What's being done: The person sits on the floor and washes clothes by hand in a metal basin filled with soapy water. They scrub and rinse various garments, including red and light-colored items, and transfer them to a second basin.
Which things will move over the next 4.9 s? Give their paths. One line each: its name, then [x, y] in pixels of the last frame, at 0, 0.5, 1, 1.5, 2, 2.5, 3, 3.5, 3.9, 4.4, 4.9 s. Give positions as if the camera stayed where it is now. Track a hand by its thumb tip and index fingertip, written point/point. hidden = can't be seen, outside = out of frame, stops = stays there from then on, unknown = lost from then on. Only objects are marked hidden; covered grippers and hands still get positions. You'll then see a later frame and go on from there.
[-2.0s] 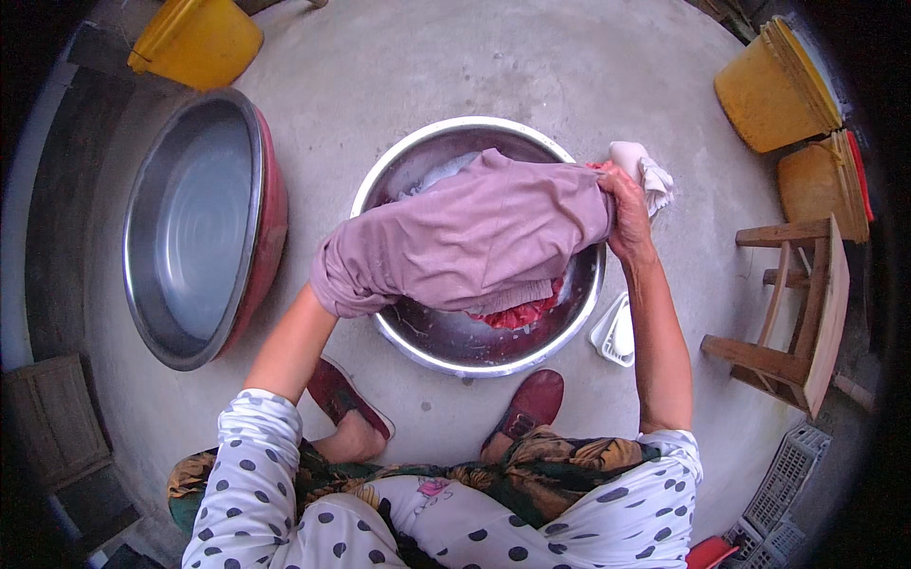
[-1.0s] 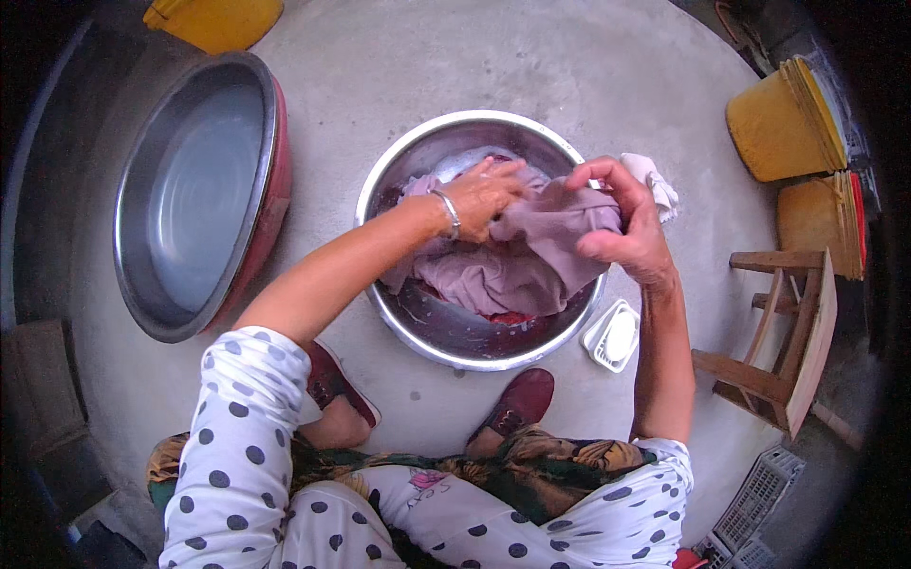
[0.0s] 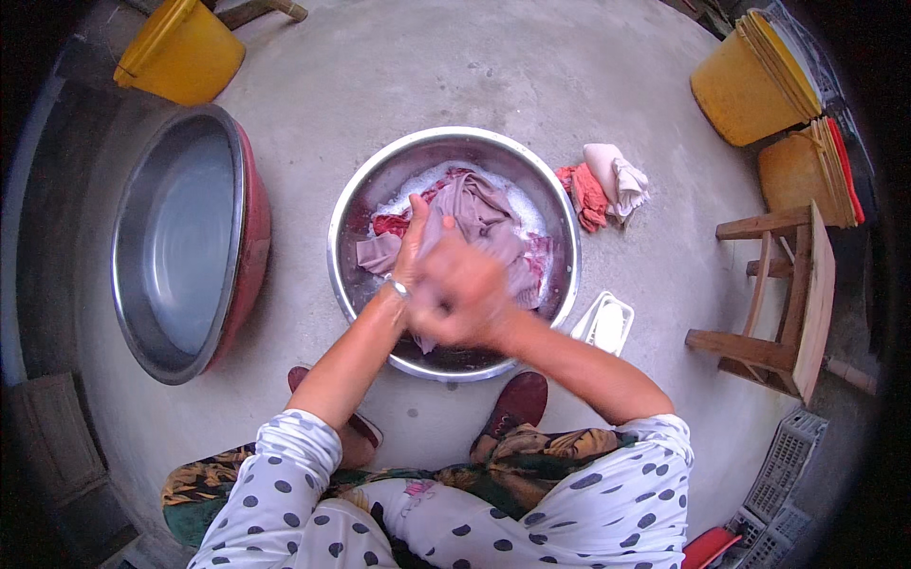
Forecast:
mauve garment: [470, 235] [467, 276] [457, 263] [472, 234] [466, 275] [429, 268] [460, 228] [464, 281] [443, 275] [463, 225] [497, 249]
left hand: [410, 210]/[464, 222] [451, 233]/[482, 233] [419, 239]/[436, 210] [448, 235]/[468, 239] [460, 251]/[466, 245] [402, 287]/[412, 261] [415, 196]/[468, 215] [442, 232]/[467, 233] [410, 298]/[414, 285] [366, 272]/[379, 222] [421, 208]/[425, 236]
right hand: [423, 294]/[426, 272] [455, 208]/[465, 211] [503, 254]/[501, 222] [451, 276]/[446, 257] [486, 238]/[472, 217] [471, 299]/[461, 232] [428, 260]/[419, 237] [467, 212]/[477, 216] [479, 317]/[449, 251] [543, 232]/[512, 168] [417, 289]/[411, 270]

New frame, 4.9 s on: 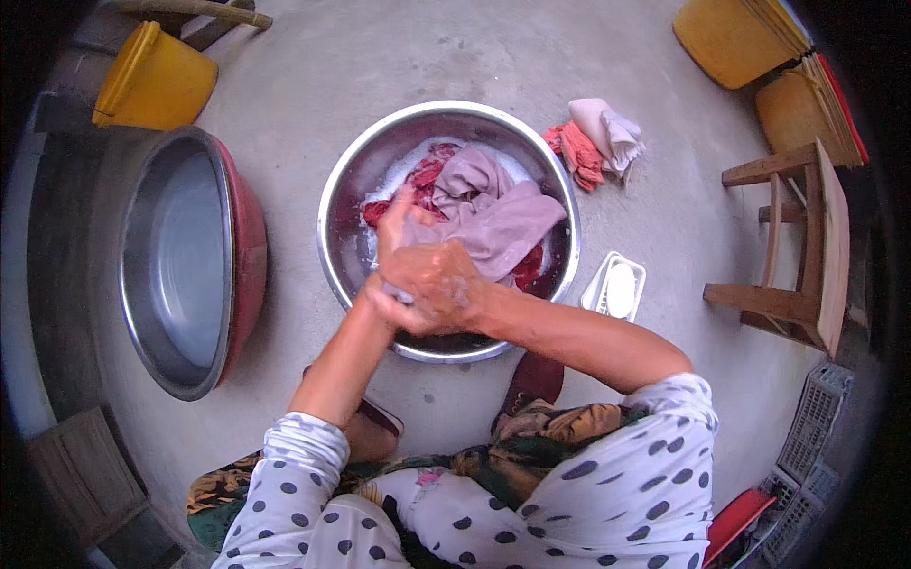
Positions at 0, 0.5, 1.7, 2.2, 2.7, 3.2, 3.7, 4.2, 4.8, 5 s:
mauve garment: [484, 220] [460, 259] [409, 304] [451, 299] stops
dark red garment: [420, 185] [420, 185] [420, 185] [430, 209] [413, 207] [422, 203] [431, 187] [442, 201] [423, 183] [431, 173]
left hand: [403, 191]/[410, 219] [459, 253]/[466, 251] [424, 247]/[431, 248] [442, 260]/[435, 227] [414, 177]/[430, 174] [448, 246]/[430, 205] [439, 209]/[433, 205] [438, 162]/[441, 180] [446, 233]/[443, 240] [452, 193]/[448, 205]
right hand: [404, 273]/[395, 255] [454, 155]/[456, 172] [419, 312]/[411, 280] [471, 220]/[469, 201] [451, 214]/[440, 197] [449, 247]/[450, 213] [461, 234]/[463, 230] [456, 174]/[455, 190] [449, 241]/[459, 244] [458, 211]/[462, 209]

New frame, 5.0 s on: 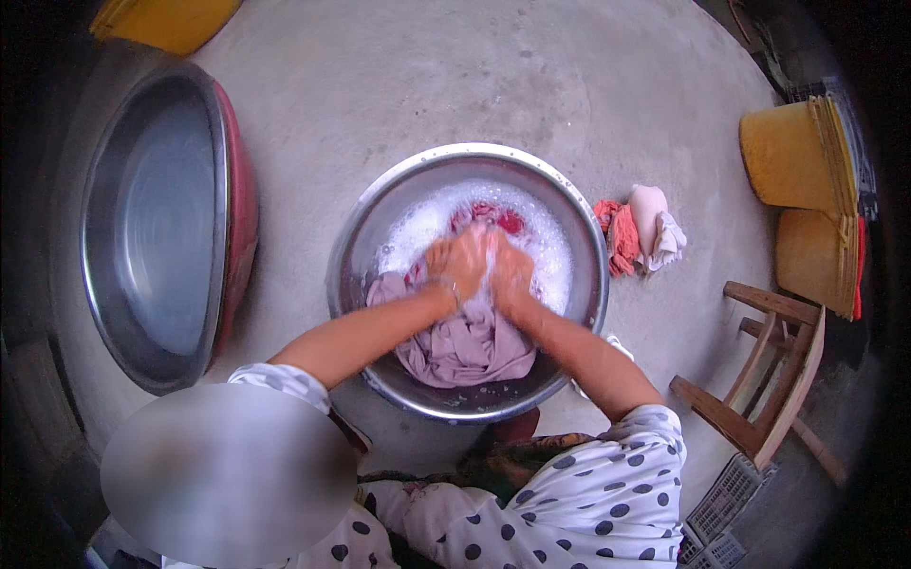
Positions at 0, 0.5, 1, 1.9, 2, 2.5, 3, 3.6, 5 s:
dark red garment: [484, 235] [473, 274] [469, 299] [484, 325] [484, 326] [514, 323] [475, 339] [475, 329] [521, 344]
left hand: [485, 239]/[475, 248] [470, 201]/[458, 206] [458, 249]/[459, 250] [439, 264]/[485, 252] [448, 272]/[490, 251] [453, 274]/[507, 277] [449, 286]/[473, 256] [459, 323]/[463, 295] [517, 273]/[518, 270]
right hand: [483, 254]/[487, 252] [480, 222]/[474, 221] [452, 308]/[475, 256] [510, 298]/[503, 262] [520, 299]/[493, 263] [510, 322]/[528, 271] [505, 348]/[499, 308] [494, 300]/[482, 280] [464, 252]/[422, 246]

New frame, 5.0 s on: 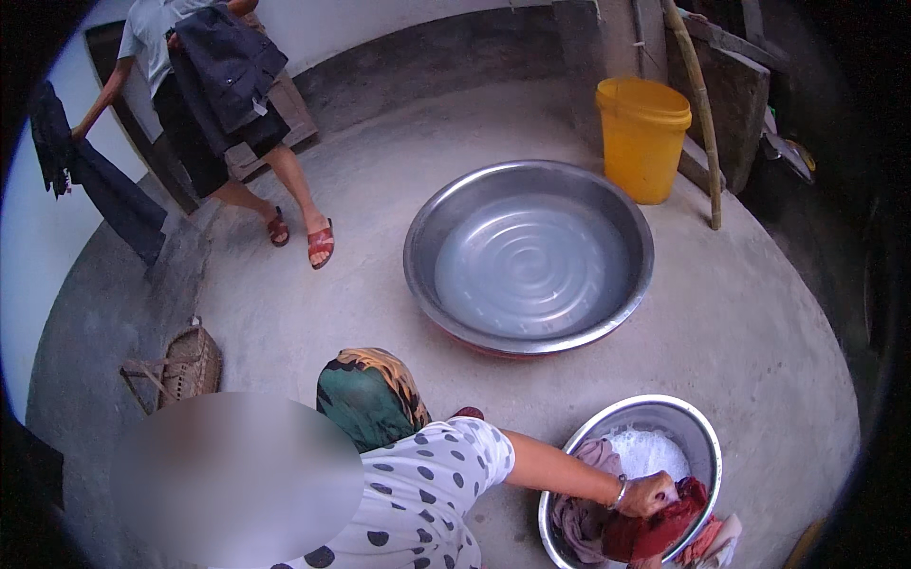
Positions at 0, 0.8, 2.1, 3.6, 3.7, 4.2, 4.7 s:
mauve garment: [584, 498] [584, 498] [596, 515] [653, 499] [658, 493] [657, 550] [712, 502]
dark red garment: [655, 523] [680, 516] [724, 525] [734, 524] stops
left hand: [664, 502]/[664, 502] [689, 461]/[699, 457] [564, 506]/[604, 495] [625, 501]/[630, 497] [636, 499]/[646, 494] [601, 528]/[669, 518] [706, 504]/[742, 476]
right hand: [665, 467]/[655, 447] [711, 522]/[713, 502] [731, 526]/[748, 517] [632, 518]/[660, 488] [604, 529]/[645, 491] outside/[674, 524] [657, 513]/[746, 480]

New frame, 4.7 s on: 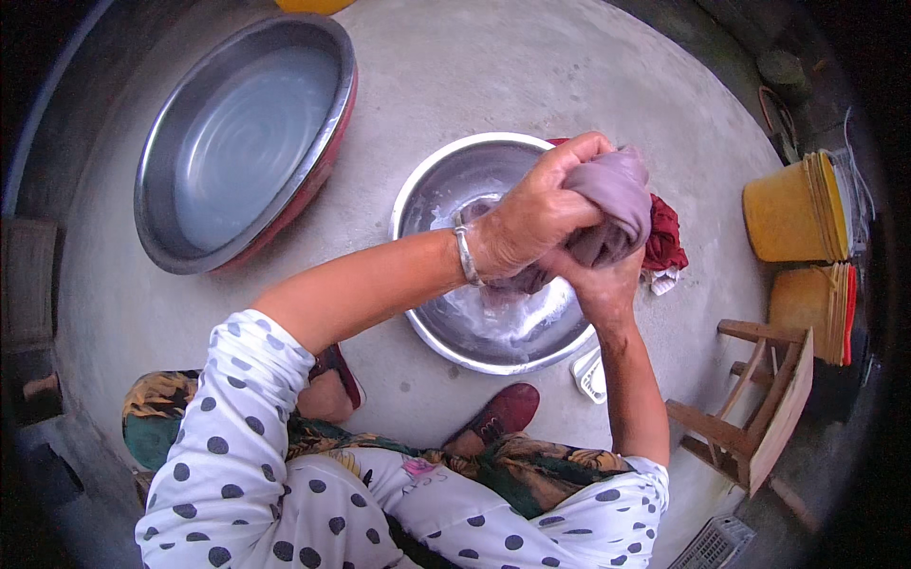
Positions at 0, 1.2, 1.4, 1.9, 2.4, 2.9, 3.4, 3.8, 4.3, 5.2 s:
mauve garment: [601, 211] [569, 241] [583, 268] [538, 267] [539, 227] [586, 242] [520, 277] [536, 264] [563, 252] [511, 287]
left hand: [597, 216]/[621, 158] [510, 229]/[559, 242] [521, 267]/[564, 283] [533, 324]/[532, 273] [500, 239]/[538, 243] [507, 261]/[559, 271] [512, 325]/[522, 298] [514, 283]/[533, 294] [540, 282]/[568, 301] [502, 341]/[509, 316]
right hand: [541, 264]/[632, 162] [609, 242]/[568, 217] [629, 239]/[596, 215] [550, 254]/[553, 241] [649, 260]/[606, 209] [661, 229]/[630, 185] [529, 260]/[538, 243] [621, 225]/[563, 213] [670, 254]/[591, 196] [511, 268]/[523, 264]

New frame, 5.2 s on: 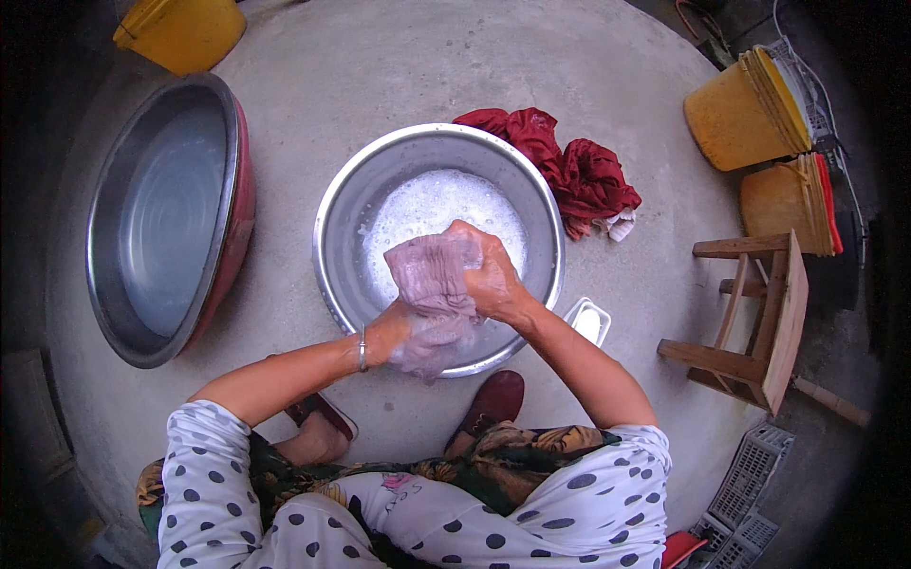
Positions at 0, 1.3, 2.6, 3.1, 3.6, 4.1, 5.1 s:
mauve garment: [434, 292] [379, 173] hidden hidden outside outside hidden
round steel basin: [438, 250] [443, 251] [587, 112] [684, 148] [674, 156] [620, 64] outside
left hand: [454, 341]/[458, 311] [342, 185]/[407, 190] unknown
right hand: [437, 267]/[449, 258] [534, 277]/[535, 275] [670, 213]/[658, 207] [729, 239]/[713, 238] [710, 250]/[694, 242] [657, 155]/[647, 153] outside/[658, 4]

